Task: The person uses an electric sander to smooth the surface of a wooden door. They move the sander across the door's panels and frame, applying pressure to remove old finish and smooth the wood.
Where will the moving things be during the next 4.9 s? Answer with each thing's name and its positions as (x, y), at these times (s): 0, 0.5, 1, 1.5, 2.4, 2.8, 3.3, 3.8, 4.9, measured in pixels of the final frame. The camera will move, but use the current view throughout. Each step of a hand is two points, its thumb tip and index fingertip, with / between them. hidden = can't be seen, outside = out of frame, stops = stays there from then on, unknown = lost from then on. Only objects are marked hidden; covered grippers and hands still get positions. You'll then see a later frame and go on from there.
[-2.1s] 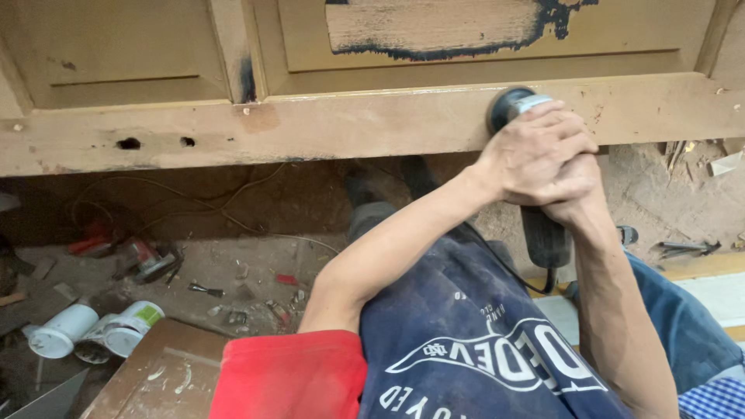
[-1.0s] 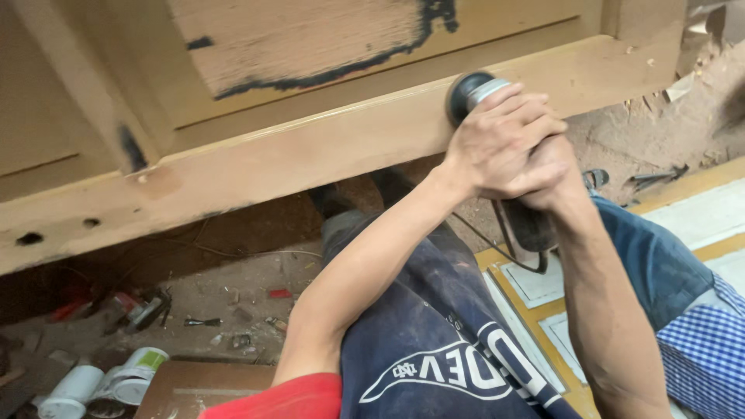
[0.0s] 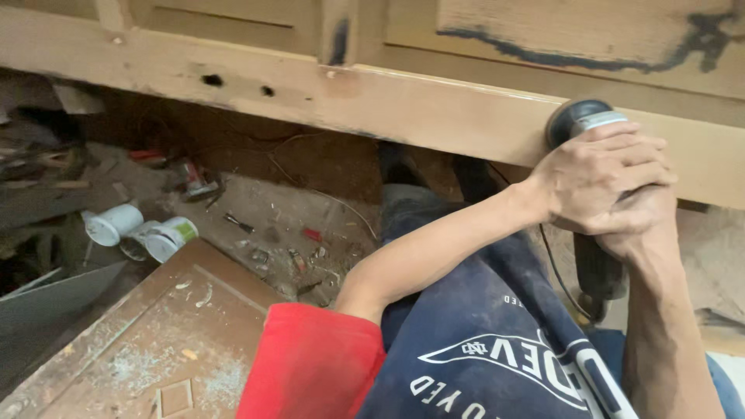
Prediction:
grey and red electric sander: (596, 198) (284, 141) (270, 132) (407, 165) (354, 147) (435, 171) (330, 171) (417, 200) (558, 190)
left hand: (648, 213)/(667, 178) (257, 108)/(283, 98) (251, 85)/(276, 88) (435, 136)/(444, 126) (358, 110)/(373, 108) (467, 140)/(476, 133) (325, 145)/(338, 141) (441, 188)/(451, 177) (551, 134)/(561, 121)
right hand: (585, 189)/(607, 147) (279, 136)/(287, 113) (257, 129)/(270, 100) (396, 158)/(402, 124) (349, 147)/(352, 112) (431, 157)/(436, 125) (329, 175)/(353, 156) (413, 198)/(428, 171) (527, 179)/(563, 164)

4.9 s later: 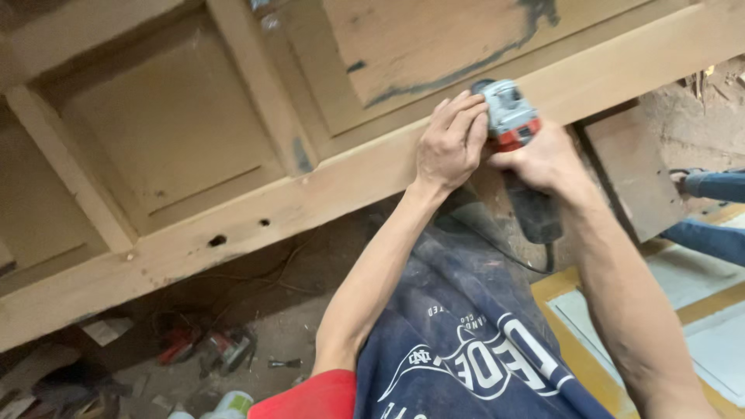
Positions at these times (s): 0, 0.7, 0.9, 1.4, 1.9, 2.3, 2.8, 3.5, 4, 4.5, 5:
grey and red electric sander: (519, 154) outside outside (715, 74) outside (743, 88) outside outside outside (706, 81) (700, 105)
left hand: (482, 120)/(483, 108) (567, 85)/(558, 56) (567, 85)/(558, 57) (566, 87)/(558, 58) (568, 85)/(560, 58) (567, 85)/(560, 59) (565, 86)/(560, 58) (561, 84)/(556, 60) (562, 82)/(558, 58) (561, 83)/(557, 61) (566, 77)/(560, 60)
right hand: (491, 161)/(508, 134) outside outside (689, 84)/(715, 42) outside (718, 94)/(734, 62) outside (728, 95)/outside outside (690, 91)/(705, 61) (673, 108)/(694, 75)

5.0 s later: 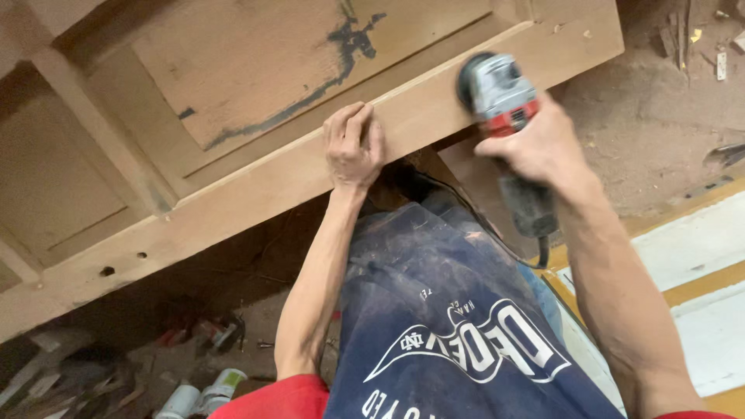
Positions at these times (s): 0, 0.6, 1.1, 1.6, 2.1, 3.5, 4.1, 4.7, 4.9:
grey and red electric sander: (514, 142) (397, 194) (541, 156) (335, 205) (175, 271) (160, 278) (97, 305) (208, 261) (195, 263)
left hand: (378, 119)/(368, 103) (403, 178)/(410, 166) (591, 120)/(584, 121) (329, 180)/(337, 167) (133, 252)/(148, 240) (140, 268)/(142, 256) (69, 292)/(70, 282) (198, 243)/(201, 233) (187, 243)/(190, 233)
right hand: (481, 149)/(516, 107) (397, 203)/(412, 192) (523, 156)/(533, 127) (328, 209)/(337, 180) (179, 266)/(189, 244) (168, 279)/(174, 253) (118, 313)/(120, 288) (214, 269)/(212, 239) (199, 271)/(192, 243)

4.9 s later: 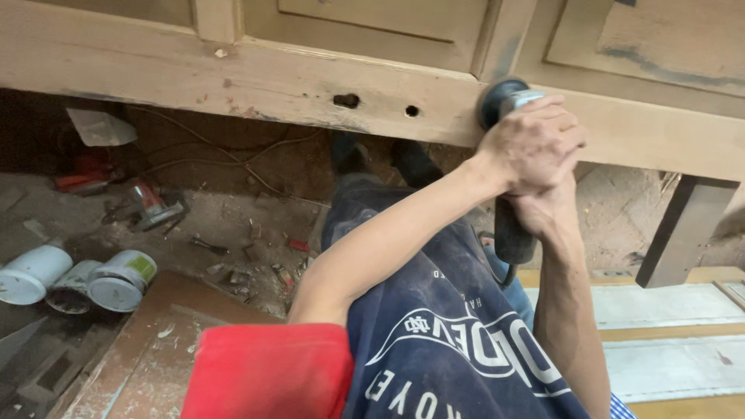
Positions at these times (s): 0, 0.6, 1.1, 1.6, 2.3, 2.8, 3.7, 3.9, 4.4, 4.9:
grey and red electric sander: (513, 170) (441, 156) (556, 183) (430, 187) (584, 222) (434, 155) (223, 168) (316, 189) (268, 179) (337, 201)
left hand: (576, 152)/(578, 142) (482, 120)/(485, 114) (621, 164)/(620, 158) (466, 158)/(472, 145) (643, 219)/(646, 207) (479, 123)/(480, 105) (236, 146)/(243, 133) (346, 178)/(354, 162) (283, 167)/(294, 151) (368, 186)/(373, 176)
right hand: (503, 179)/(518, 145) (426, 171)/(434, 144) (541, 189)/(565, 159) (416, 206)/(444, 168) (576, 228)/(593, 204) (431, 164)/(441, 127) (229, 193)/(253, 155) (311, 203)/(331, 173) (267, 209)/(294, 178) (326, 215)/(364, 190)

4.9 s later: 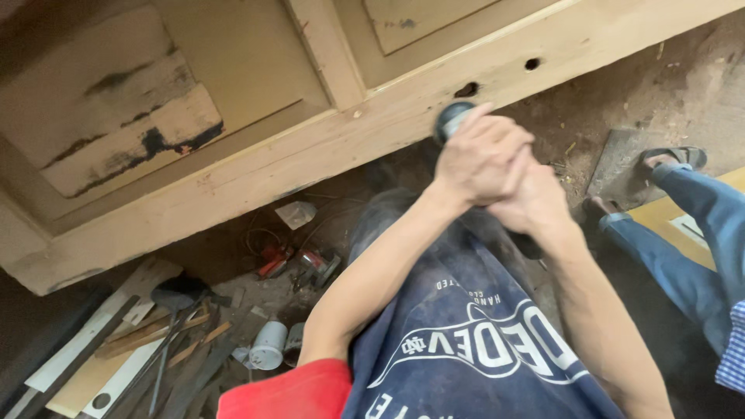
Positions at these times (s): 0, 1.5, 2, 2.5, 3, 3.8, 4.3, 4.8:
grey and red electric sander: (495, 180) (228, 233) (367, 182) (463, 150) (282, 207) (360, 192) (546, 148) (376, 187)
left hand: (525, 150)/(525, 140) (212, 205)/(213, 196) (375, 152)/(375, 146) (499, 119)/(497, 108) (282, 180)/(287, 174) (369, 156)/(376, 143) (601, 106)/(601, 94) (392, 157)/(389, 140)
right hand: (487, 199)/(510, 161) (238, 238)/(243, 216) (360, 199)/(394, 158) (458, 171)/(474, 134) (285, 224)/(303, 194) (337, 202)/(375, 162) (533, 151)/(550, 132) (372, 194)/(391, 152)

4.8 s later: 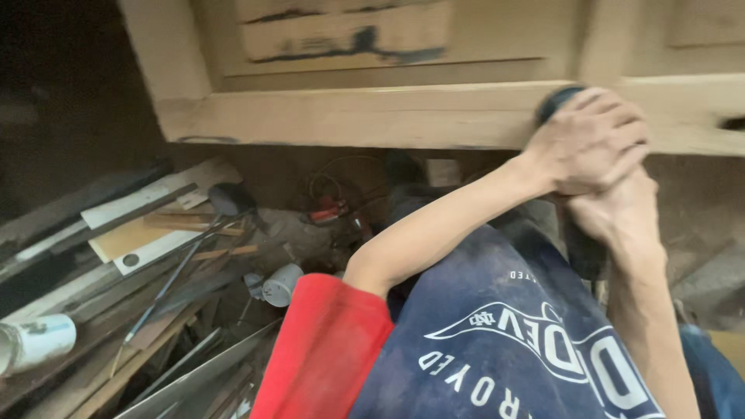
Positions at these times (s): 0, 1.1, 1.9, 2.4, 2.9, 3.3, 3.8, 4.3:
grey and red electric sander: (579, 180) (314, 149) (503, 175) (353, 156) (153, 145) (215, 147) (327, 170) (201, 157)
left hand: (639, 156)/(640, 137) (322, 127)/(326, 123) (549, 164)/(555, 149) (374, 123)/(377, 109) (138, 116)/(136, 110) (206, 120)/(208, 113) (351, 153)/(354, 141) (190, 135)/(188, 128)
right hand: (565, 186)/(608, 152) (304, 167)/(339, 148) (493, 184)/(528, 153) (363, 165)/(375, 143) (172, 161)/(184, 144) (225, 160)/(249, 129) (321, 171)/(342, 153) (211, 164)/(232, 152)

